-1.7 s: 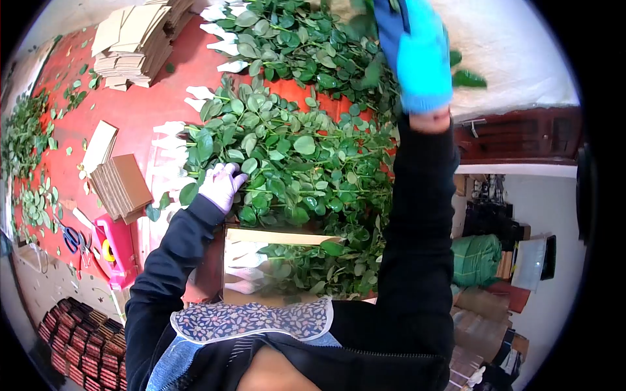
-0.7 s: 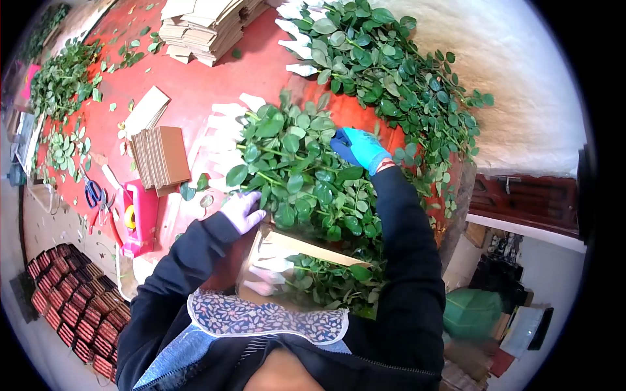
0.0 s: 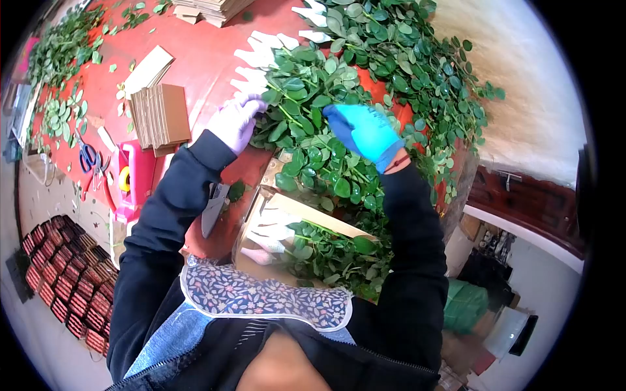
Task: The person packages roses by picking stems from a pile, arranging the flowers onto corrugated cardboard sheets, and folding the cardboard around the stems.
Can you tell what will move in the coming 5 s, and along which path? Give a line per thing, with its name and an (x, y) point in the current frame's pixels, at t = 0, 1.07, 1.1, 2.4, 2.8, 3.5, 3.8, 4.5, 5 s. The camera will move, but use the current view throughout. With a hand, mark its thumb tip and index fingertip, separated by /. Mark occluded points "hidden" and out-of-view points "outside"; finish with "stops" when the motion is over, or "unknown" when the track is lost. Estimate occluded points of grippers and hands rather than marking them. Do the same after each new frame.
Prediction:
pink rose with leafy stem: (318, 124) (481, 188) (488, 197) (321, 215) (318, 202) (314, 201) (312, 202) (311, 204) (307, 201)
white mesh bud sleeves: (245, 88) (504, 101) (511, 112) (286, 197) (298, 201) (248, 194) (236, 180) (230, 177) (234, 195)
left hand: (250, 121)/(265, 107) (271, 242)/(293, 223) (271, 244)/(292, 224) (265, 227)/(286, 217) (300, 212)/(303, 209) (249, 205)/(253, 193) (248, 183)/(244, 182) (219, 179)/(214, 181) (257, 211)/(253, 210)
right hand: (332, 125)/(330, 116) (461, 206)/(476, 188) (465, 214)/(480, 198) (305, 217)/(309, 208) (308, 211)/(311, 203) (310, 207)/(313, 201) (311, 206)/(313, 201) (307, 206)/(311, 199) (297, 214)/(300, 212)

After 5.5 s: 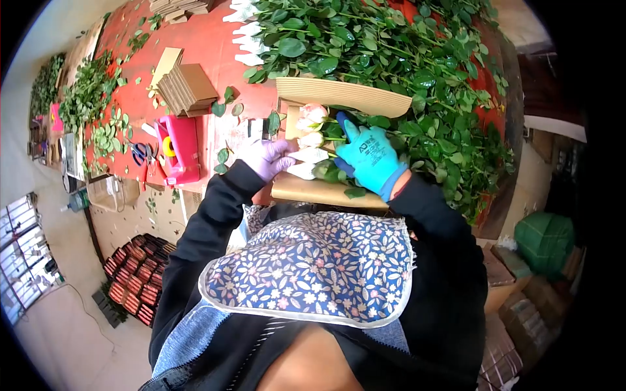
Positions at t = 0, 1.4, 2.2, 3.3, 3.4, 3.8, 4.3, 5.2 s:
pink rose with leafy stem: (342, 121) (342, 121) (342, 121) (345, 117) (344, 120) (340, 119) (347, 119) (350, 105)
white mesh bud sleeves: (252, 150) (205, 223) hidden hidden hidden hidden hidden hidden
left hand: (289, 158)/(287, 154) (202, 203)/(191, 205) (280, 180)/(300, 176) (302, 171)/(304, 158) (302, 173)/(306, 158) (301, 175)/(316, 140) (302, 176)/(317, 144) (300, 163)/(317, 121)
right hand: (344, 161)/(343, 149) (328, 177)/(336, 176) (325, 158)/(333, 155) (333, 134)/(336, 120) (333, 132)/(337, 121) (337, 137)/(335, 131) (337, 138)/(334, 133) (355, 137)/(350, 115)

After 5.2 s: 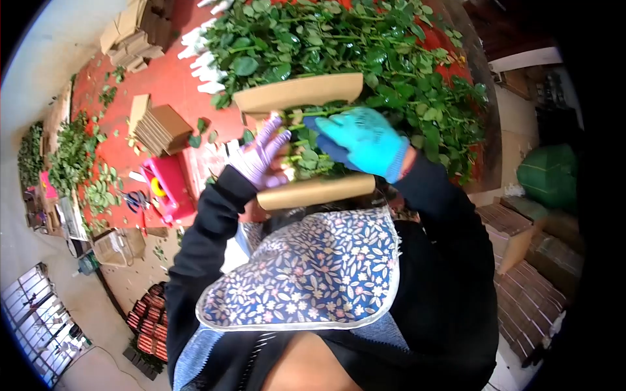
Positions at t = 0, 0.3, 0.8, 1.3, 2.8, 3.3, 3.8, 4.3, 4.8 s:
smooth brown cardboard wrapping sheet: (316, 193) (310, 191) (310, 195) (302, 192) (279, 171) (322, 153) stops
small cardboard divider: hidden hidden hidden (169, 132) (147, 136) (187, 158) (291, 157) (276, 164) (274, 167)
left hand: (283, 178)/(288, 133) (276, 173)/(281, 129) (273, 170)/(278, 126) (272, 167)/(277, 128) (153, 129)/(133, 134) (176, 172)/(173, 152) (280, 163)/(270, 157) (258, 158)/(249, 154) (256, 163)/(248, 157)
right hand: (326, 144)/(316, 124) (384, 189)/(354, 178) (369, 192)/(343, 185) (364, 199)/(352, 179) (288, 170)/(273, 148) (297, 160)/(279, 145) (304, 169)/(289, 145) (290, 191)/(272, 155) (290, 190)/(274, 153)

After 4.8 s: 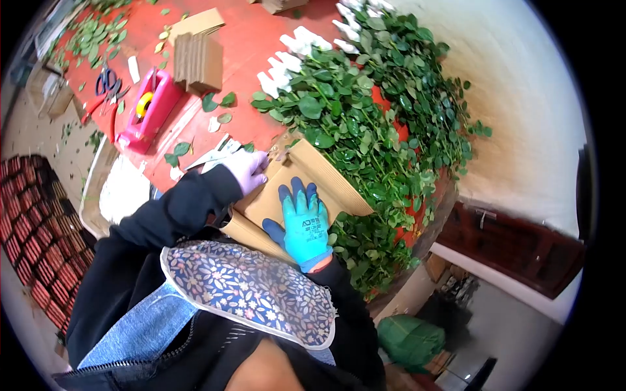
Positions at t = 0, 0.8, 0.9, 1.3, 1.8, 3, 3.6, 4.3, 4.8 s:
small cardboard divider: (269, 194) (291, 196) stops
pink rose with leafy stem: hidden hidden (341, 117) (372, 112) (310, 263) (297, 249) stops
pink rose with leafy stem: hidden hidden hidden hidden hidden (358, 106) (500, 239) (320, 246) (316, 240)
left hand: (263, 179)/(261, 169) (271, 213)/(293, 189) (271, 212)/(294, 188) (274, 213)/(300, 197) (262, 193)/(288, 193) (263, 225)/(292, 194) (257, 221)/(291, 190) (258, 218)/(303, 170) (254, 222)/(282, 212)
right hand: (269, 221)/(285, 188) (353, 124)/(358, 120) (341, 124)/(346, 121) (389, 148)/(395, 130) (330, 276)/(325, 271) (359, 110)/(362, 106) (521, 251)/(525, 242) (349, 268)/(347, 266) (335, 257)/(329, 251)

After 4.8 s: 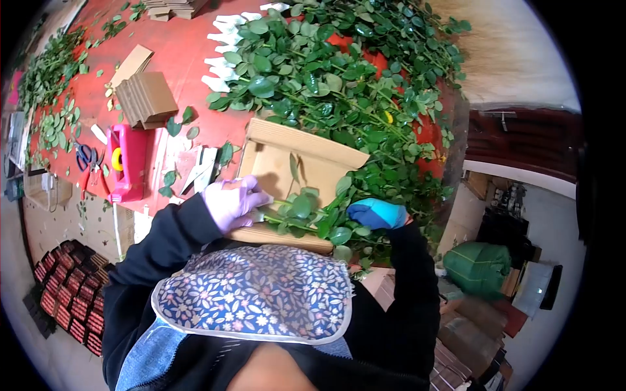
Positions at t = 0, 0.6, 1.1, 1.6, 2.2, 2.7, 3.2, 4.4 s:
pink rose with leafy stem: hidden (313, 55) (310, 102) (318, 201) (313, 198) (313, 198) (313, 198) hidden
pink rose with leafy stem: hidden hidden hidden hidden (284, 92) (463, 19) (324, 182) (321, 182)
pink rose with leafy stem: hidden hidden hidden hidden hidden (270, 110) (270, 110) (261, 67)
white mesh bud sleeves: hidden hidden hidden hidden hidden (196, 89) (196, 89) (206, 52)
left hand: (247, 219)/(269, 199) (259, 211)/(265, 202) (256, 214)/(268, 199) (256, 205)/(266, 188) (259, 201)/(268, 187) (256, 212)/(266, 199) (246, 217)/(264, 197) (263, 200)/(274, 168)
right hand: (354, 220)/(347, 216) (310, 57)/(314, 53) (374, 125)/(367, 105) (348, 217)/(347, 206) (288, 95)/(292, 89) (483, 59)/(477, 35) (351, 193)/(340, 178) (272, 78)/(273, 74)

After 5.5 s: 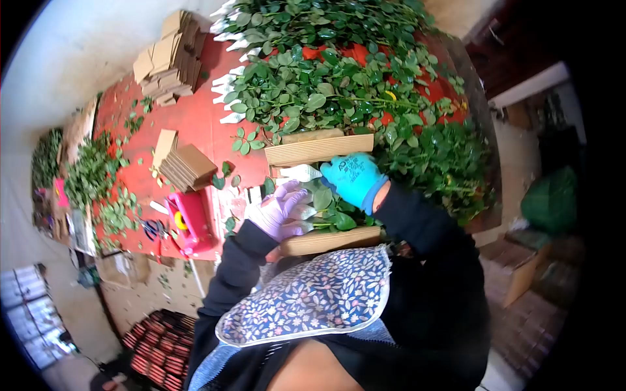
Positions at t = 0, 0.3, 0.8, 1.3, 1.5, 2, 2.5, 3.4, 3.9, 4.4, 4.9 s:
pink rose with leafy stem: (337, 225) (337, 225) (337, 225) (337, 225) (337, 225) (337, 225) (337, 225) (337, 225) (326, 220) (332, 225) (331, 222)
pink rose with leafy stem: (342, 176) (338, 177) (341, 171) (334, 171) (335, 173) (330, 171) stops
white mesh bud sleeves: (299, 173) (295, 173) (299, 169) (286, 172) (244, 185) (265, 190) (271, 197) (253, 217) (250, 215) (252, 221) (240, 286)
left hand: (300, 232)/(305, 192) (302, 235)/(306, 194) (282, 192)/(285, 171) (268, 176)/(271, 173) (237, 195)/(237, 196) (272, 185)/(270, 188) (280, 200)/(277, 195) (243, 218)/(238, 223) (287, 230)/(282, 226) (248, 231)/(247, 234) (234, 270)/(232, 260)
right hand: (331, 178)/(331, 169) (329, 180)/(327, 176) (330, 178)/(329, 174) (332, 178)/(327, 170) (332, 180)/(328, 171) (332, 178)/(330, 169) (327, 195)/(327, 183) (330, 210)/(331, 197) (319, 230)/(320, 225) (319, 225)/(329, 221) (321, 223)/(328, 221)

